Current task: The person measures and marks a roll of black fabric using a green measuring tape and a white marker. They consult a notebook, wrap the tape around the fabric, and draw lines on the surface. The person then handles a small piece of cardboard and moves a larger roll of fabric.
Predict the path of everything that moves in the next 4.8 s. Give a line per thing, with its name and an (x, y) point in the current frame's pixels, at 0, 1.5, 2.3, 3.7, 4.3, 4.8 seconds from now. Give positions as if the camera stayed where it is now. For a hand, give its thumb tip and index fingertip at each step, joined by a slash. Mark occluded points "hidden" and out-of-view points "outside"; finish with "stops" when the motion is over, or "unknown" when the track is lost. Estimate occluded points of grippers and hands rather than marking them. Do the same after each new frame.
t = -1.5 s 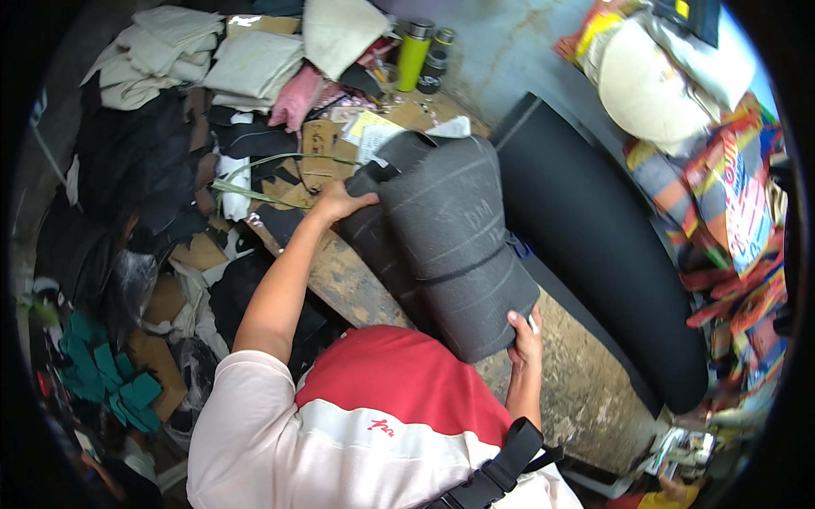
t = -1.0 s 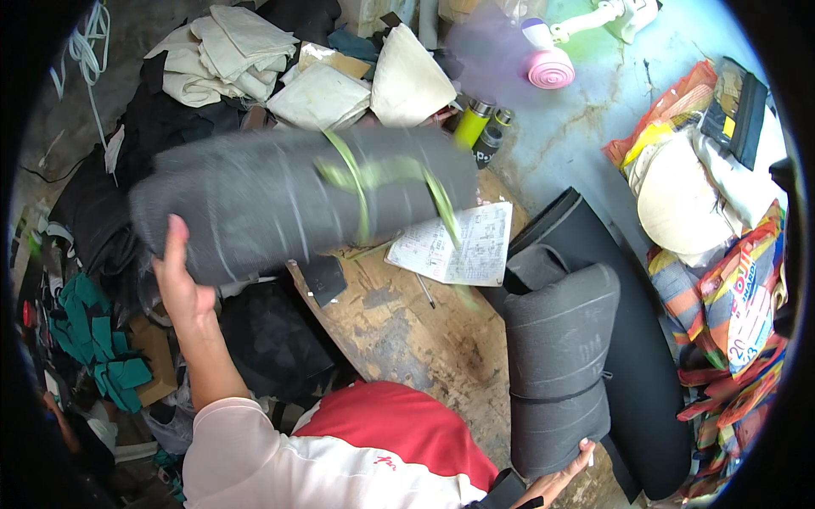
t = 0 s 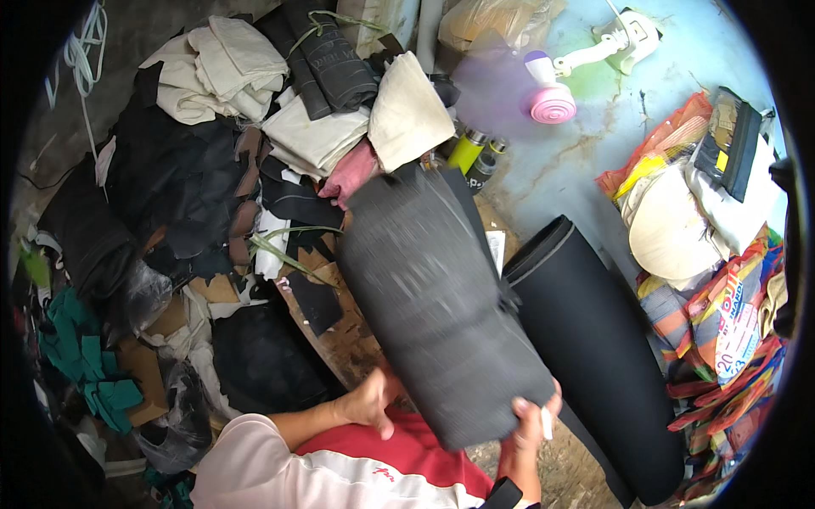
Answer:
gray fabric roll with black tie: (439, 305) (281, 53) (281, 53) hidden hidden hidden
notebook with red cover: (494, 252) (494, 252) (438, 267) (464, 371) stops
white marker: (546, 422) (427, 335) (355, 224) stops
left hand: (391, 403)/(405, 338) (426, 340)/(431, 335) (407, 336)/(414, 324) (405, 363)/(403, 340) (404, 363)/(402, 337) (405, 357)/(404, 348)
right hand: (514, 404)/(532, 382) (416, 351)/(428, 366) (421, 316)/(429, 291) (460, 403)/(467, 410) (442, 390)/(473, 372) (436, 379)/(459, 361)

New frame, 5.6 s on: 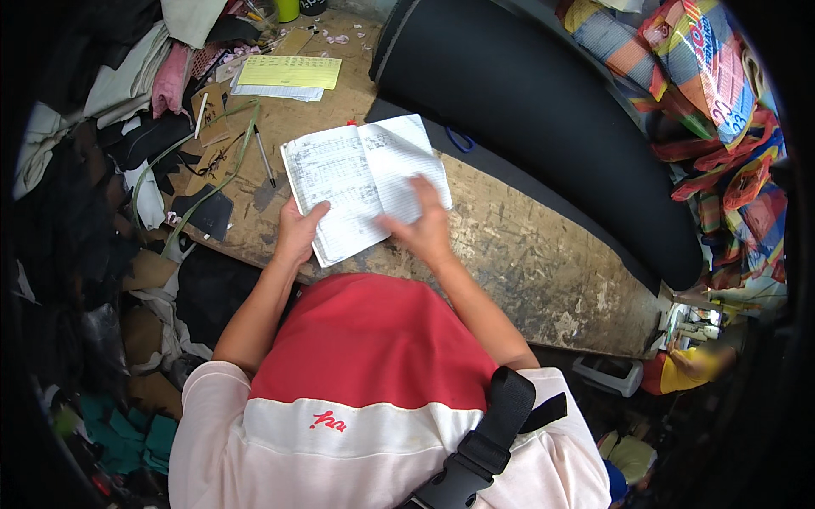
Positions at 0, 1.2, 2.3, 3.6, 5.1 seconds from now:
notebook with red cover: (367, 187) (364, 193) (347, 108) (419, 101) (446, 156)
left hand: (328, 203)/(326, 188) (302, 203)/(270, 167) (212, 164)/(203, 143) (285, 128)/(290, 126) (297, 159)/(296, 92)
right hand: (388, 214)/(413, 181) (425, 203)/(429, 202) (487, 155)/(474, 143) (540, 171)/(541, 158) (592, 217)/(592, 191)

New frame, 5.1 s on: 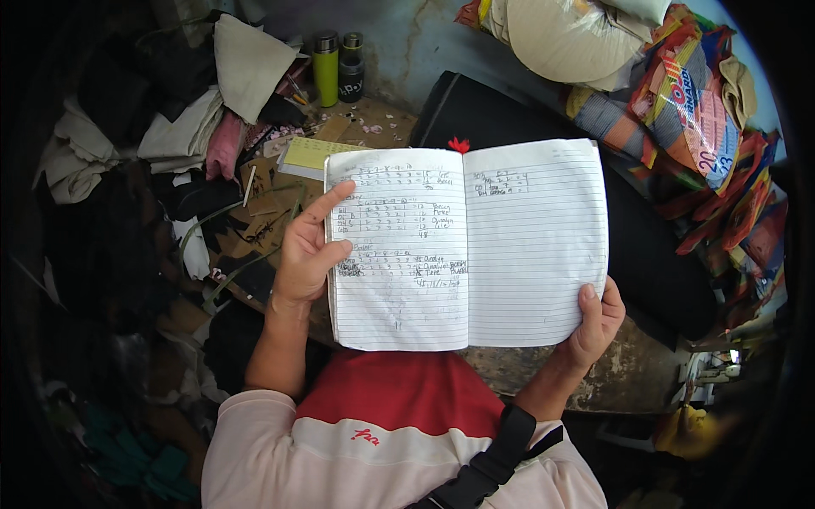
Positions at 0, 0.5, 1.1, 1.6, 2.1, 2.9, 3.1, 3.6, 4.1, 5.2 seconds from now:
notebook with red cover: (466, 248) (410, 275) (421, 279) (407, 265) (403, 275) (404, 283) (404, 280) (401, 279) (395, 282) (344, 146)
left hand: (349, 245)/(349, 190) (382, 284)/(390, 220) (375, 276)/(377, 229) (370, 264)/(362, 224) (368, 247)/(357, 214) (352, 223)/(354, 199) (355, 223)/(360, 204) (353, 226)/(360, 210) (354, 230)/(360, 217) (347, 259)/(345, 254)
right hand: (585, 287)/(585, 266) (455, 284)/(454, 244) (467, 318)/(426, 257) (438, 274)/(437, 249) (437, 269)/(426, 258) (438, 280)/(427, 266) (441, 277)/(431, 264) (441, 275)/(429, 264) (429, 292)/(422, 271) (372, 163)/(370, 155)

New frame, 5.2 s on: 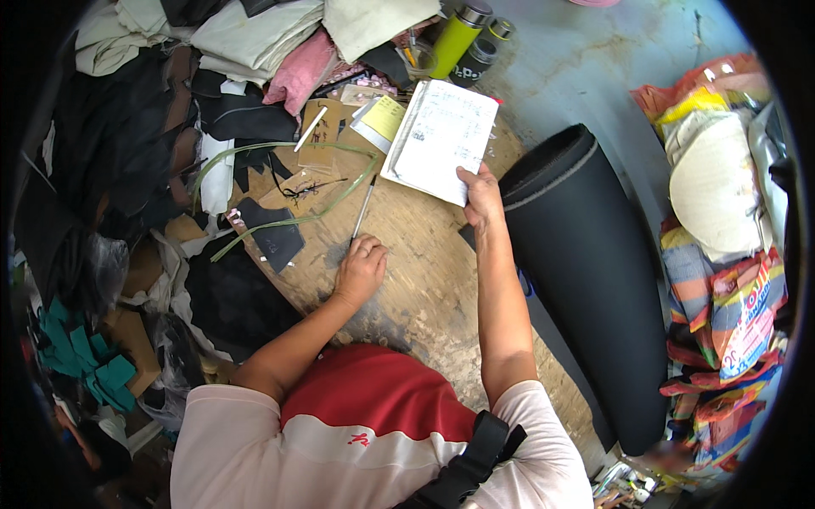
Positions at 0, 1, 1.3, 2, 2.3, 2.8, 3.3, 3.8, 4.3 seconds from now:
green tape: (283, 191) (273, 191) (303, 179) (331, 204) (369, 201) (217, 220) (219, 137) stops
cardboard pattern piece with writing: (325, 130) (332, 120) (390, 113) (407, 212) (423, 242) (470, 251) (435, 246) (411, 244) (411, 244)
left hand: (384, 257)/(383, 250) (386, 261)/(383, 245) (389, 259)/(388, 252) (385, 231)/(368, 177) (384, 215)/(378, 158) (126, 195)/(146, 164) (247, 158)/(245, 121) (377, 124)/(358, 116) (371, 140)/(356, 131)
right hand: (457, 169)/(457, 157) (331, 152)/(354, 146) (387, 135)/(411, 114) (431, 228)/(426, 224) (438, 251)/(442, 239) (440, 282)/(452, 261) (418, 279)/(436, 268) (430, 225)/(445, 225) (439, 189)/(443, 191)

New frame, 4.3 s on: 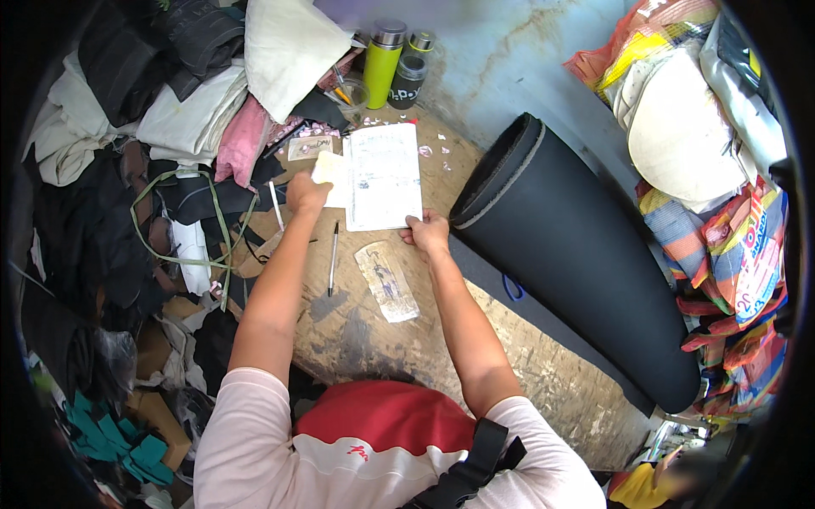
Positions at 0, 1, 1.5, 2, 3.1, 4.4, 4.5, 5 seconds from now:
white marker: (276, 206) (276, 206) (276, 206) (276, 206) (306, 230) (591, 353) (593, 350) (571, 398)
ballpoint pen: (334, 258) (334, 258) (334, 258) (353, 249) (349, 233) stops
cardboard pattern with black string: (257, 255) (257, 255) (287, 249) (304, 272) stops
large black fabric roll: (586, 255) (586, 255) (586, 255) (586, 255) (586, 255) (579, 256) (579, 252) (563, 285)
left hand: (329, 186)/(313, 180) (313, 195)/(286, 176) (318, 280)/(301, 261) (295, 279)/(293, 274) (284, 277)/(276, 270) (460, 217)/(438, 180) (475, 223)/(457, 193) (465, 244)/(448, 219)
right hand: (406, 216)/(410, 217) (403, 223)/(424, 212) (407, 230)/(422, 220) (354, 286)/(347, 275) (315, 249)/(317, 243) (586, 349)/(587, 359) (587, 349)/(588, 355) (566, 392)/(568, 395)

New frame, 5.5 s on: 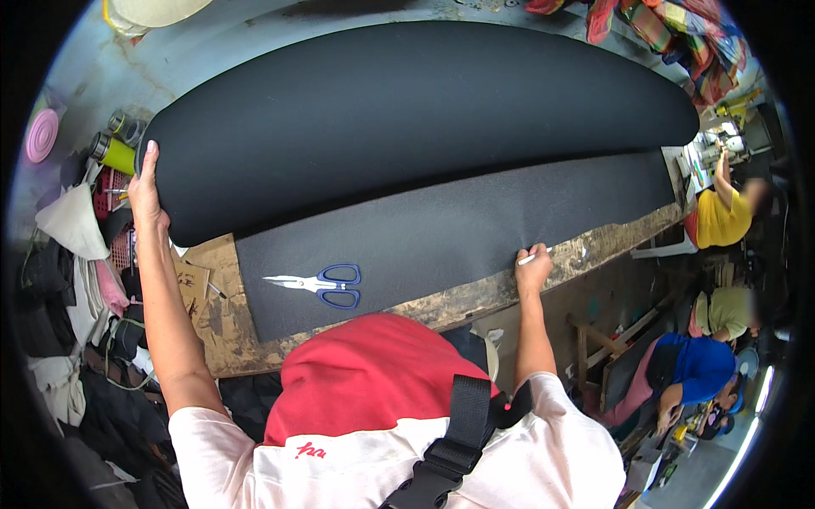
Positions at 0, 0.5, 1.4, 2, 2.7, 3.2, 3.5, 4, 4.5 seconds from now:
white marker: (528, 258) (537, 273) (328, 295) (275, 254) (218, 258) (207, 301) (214, 292) (193, 282) (193, 279)
cardboard pattern piece with writing: (191, 282) (191, 282) (191, 282) (190, 285) (190, 288) (172, 322) (174, 313) (148, 300) (154, 292)
cardboard pattern with black string: (216, 305) (216, 305) (216, 305) (216, 305) (216, 305) (221, 319) (225, 311) (196, 291) (200, 308)
large black fabric roll: (420, 112) (401, 106) (379, 71) (360, 76) stops
blue-handled scissors: (318, 285) (318, 285) (322, 290) (283, 259) (227, 225) stops
dark gray fabric scrap: (189, 351) (189, 351) (189, 351) (189, 351) (187, 351) (192, 348) (185, 345) (151, 353) (175, 350)
left hand: (154, 143)/(163, 148) (162, 99)/(171, 108) (209, 90)/(192, 116) (207, 240)/(183, 242) (213, 323)/(197, 328) (216, 322)/(206, 316) (195, 343)/(176, 345) (144, 353)/(128, 349) (202, 299)/(184, 294)
right hand: (526, 250)/(530, 253) (531, 268)/(536, 270) (352, 302)/(329, 283) (291, 268)/(286, 245) (231, 267)/(218, 244) (226, 321)/(216, 288) (233, 312)/(222, 283) (202, 301)/(202, 265) (200, 280)/(207, 258)

